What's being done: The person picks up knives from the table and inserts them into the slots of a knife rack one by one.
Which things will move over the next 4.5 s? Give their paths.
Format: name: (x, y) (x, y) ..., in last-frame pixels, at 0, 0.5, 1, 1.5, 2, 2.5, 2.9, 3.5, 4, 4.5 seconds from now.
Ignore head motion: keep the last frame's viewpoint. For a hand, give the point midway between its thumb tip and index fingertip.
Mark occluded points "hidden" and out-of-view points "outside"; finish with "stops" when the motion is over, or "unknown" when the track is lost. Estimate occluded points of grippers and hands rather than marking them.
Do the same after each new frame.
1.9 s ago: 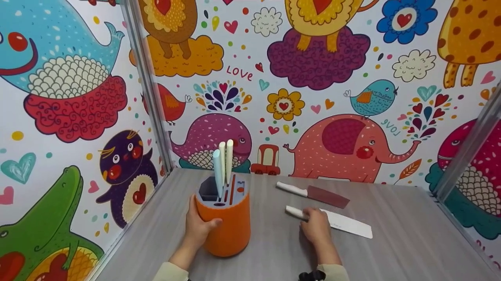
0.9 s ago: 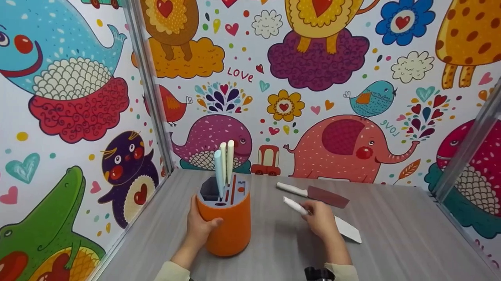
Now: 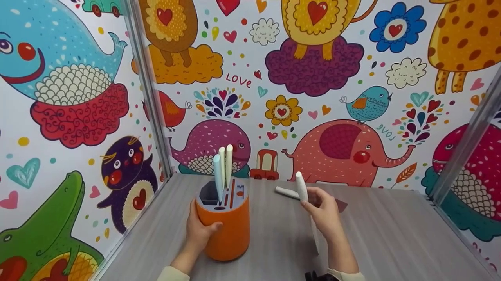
white-bladed knife with white handle: (308, 211) (291, 211) (274, 217) (248, 230) (244, 231) (237, 226) (237, 228) (230, 221) (222, 200) (214, 188)
left hand: (213, 208) (201, 203) (207, 205) (240, 212) (242, 215) (239, 211) (239, 210) (224, 201) (209, 187) (203, 184)
right hand: (301, 199) (288, 199) (268, 204) (241, 218) (236, 221) (252, 213) (247, 221) (243, 222) stops

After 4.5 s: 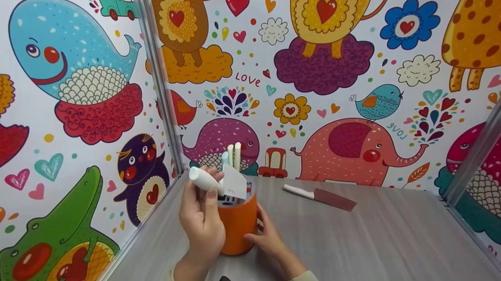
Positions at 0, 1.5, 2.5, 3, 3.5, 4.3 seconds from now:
white-bladed knife with white handle: (222, 183) (233, 170) (241, 167) (244, 169) (240, 173) (240, 173)
left hand: (212, 180) (229, 163) (242, 164) (244, 167) (230, 186) (220, 206)

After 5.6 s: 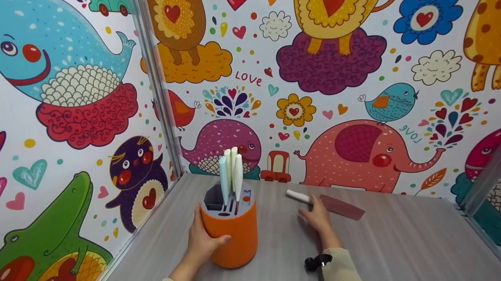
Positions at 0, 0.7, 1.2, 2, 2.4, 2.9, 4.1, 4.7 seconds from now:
steel cleaver with white handle: (325, 204) (324, 226) (324, 249) (293, 229) (261, 247) (238, 262) (224, 254) (202, 259)
left hand: (218, 215) (217, 215) (217, 215) (203, 209) (218, 218) (239, 227) (234, 226) (206, 219)
right hand: (306, 206) (310, 225) (304, 241) (289, 219) (259, 233) (240, 246) (258, 223) (252, 231)

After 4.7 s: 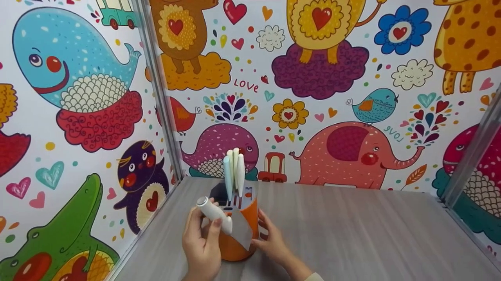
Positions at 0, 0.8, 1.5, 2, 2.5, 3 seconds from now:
steel cleaver with white handle: (229, 224) (219, 184) (226, 170) (229, 166) (230, 161) (234, 158)
left hand: (216, 210) (209, 169) (218, 152) (223, 148) (228, 145) (233, 137)

